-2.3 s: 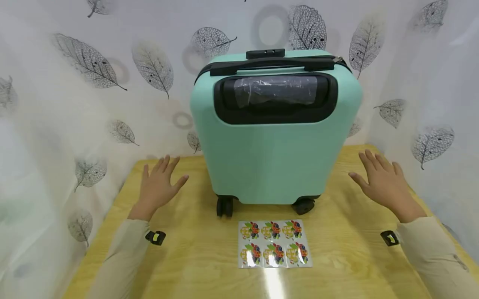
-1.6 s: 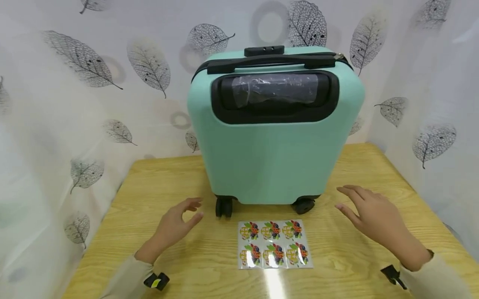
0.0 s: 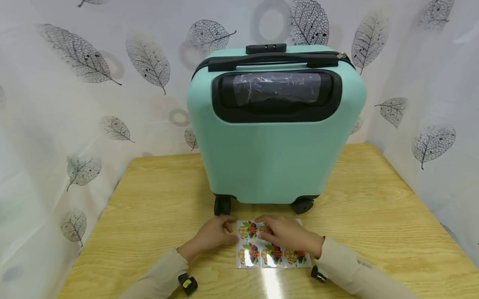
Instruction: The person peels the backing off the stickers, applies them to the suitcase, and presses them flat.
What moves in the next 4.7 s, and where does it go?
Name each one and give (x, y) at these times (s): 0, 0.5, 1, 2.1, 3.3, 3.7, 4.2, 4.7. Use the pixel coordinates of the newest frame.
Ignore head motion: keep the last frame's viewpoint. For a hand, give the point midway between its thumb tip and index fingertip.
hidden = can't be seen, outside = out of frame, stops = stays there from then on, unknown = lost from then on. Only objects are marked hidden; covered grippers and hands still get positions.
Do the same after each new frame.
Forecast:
left hand: (237, 229) (239, 229) (240, 232) (238, 233) (242, 231) (246, 231) stops
right hand: (256, 230) (253, 232) (251, 232) (251, 231) (248, 234) stops

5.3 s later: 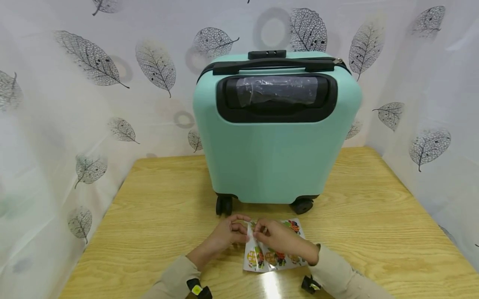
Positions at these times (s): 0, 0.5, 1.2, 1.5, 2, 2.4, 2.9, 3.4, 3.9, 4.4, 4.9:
colorful fruit sticker: (255, 230) (259, 228) (262, 227) (266, 227) (270, 226) (271, 226) (272, 222) (272, 216) stops
left hand: (250, 230) (249, 230) (242, 229) (239, 229) (237, 229) (235, 227) (244, 226) (251, 224) (261, 222) (266, 222) (268, 221)
right hand: (254, 237) (259, 233) (268, 229) (275, 229) (278, 227) (280, 227) (281, 224) (280, 220) (278, 218) (275, 218) (269, 218)

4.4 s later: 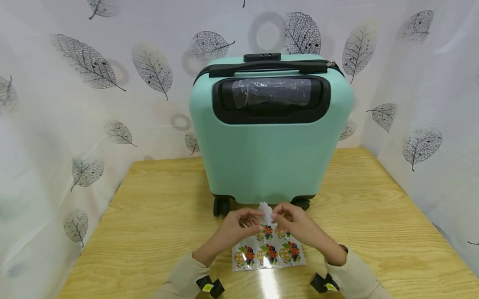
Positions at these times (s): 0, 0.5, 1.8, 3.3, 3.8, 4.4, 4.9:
colorful fruit sticker: (266, 214) (267, 215) (265, 214) (265, 209) (262, 202) (261, 178) (261, 172)
left hand: (263, 223) (265, 221) (260, 221) (256, 214) (252, 203) (249, 182) (249, 174)
right hand: (272, 218) (266, 218) (273, 212) (274, 209) (273, 203) (272, 182) (274, 174)

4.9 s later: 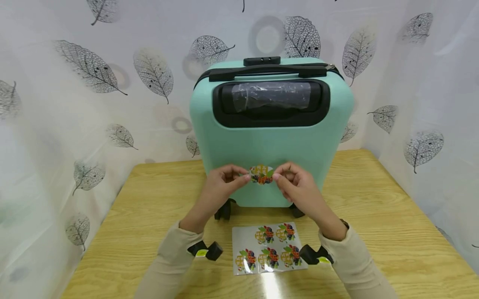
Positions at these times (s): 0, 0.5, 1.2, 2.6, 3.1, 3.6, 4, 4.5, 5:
colorful fruit sticker: (261, 174) (265, 163) (267, 151) (267, 148) stops
left hand: (249, 177) (251, 167) (251, 158) (251, 156) (247, 156) (256, 152) (263, 149) (264, 148) (260, 154)
right hand: (274, 177) (278, 168) (281, 157) (282, 156) (283, 156) (278, 150) (271, 148) (270, 148) (272, 155)

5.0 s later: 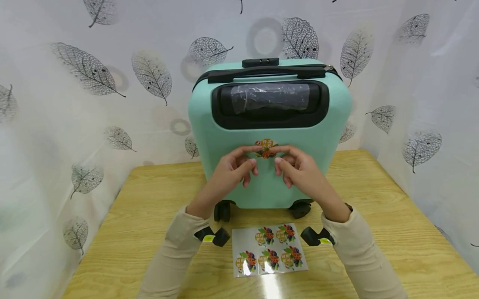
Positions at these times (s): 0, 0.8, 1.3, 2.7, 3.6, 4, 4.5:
left hand: (259, 155) (260, 167) (256, 156) (233, 206) (226, 233) (227, 235) (232, 237)
right hand: (272, 156) (270, 164) (276, 153) (292, 191) (264, 226) (258, 237) (254, 249)

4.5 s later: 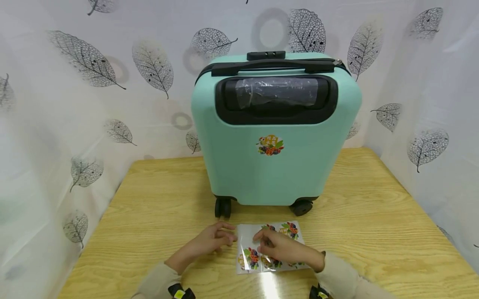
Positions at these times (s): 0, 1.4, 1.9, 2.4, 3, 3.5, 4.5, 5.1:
colorful fruit sticker: (249, 259) (256, 257) (258, 257) (258, 257) (259, 256) (260, 255) (267, 253) (271, 250)
left hand: (233, 234) (252, 236) (254, 236) (255, 241) (258, 239) (256, 240) (246, 241) (244, 241)
right hand: (255, 246) (256, 252) (255, 251) (255, 252) (255, 252) (257, 254) (269, 252) (277, 251)

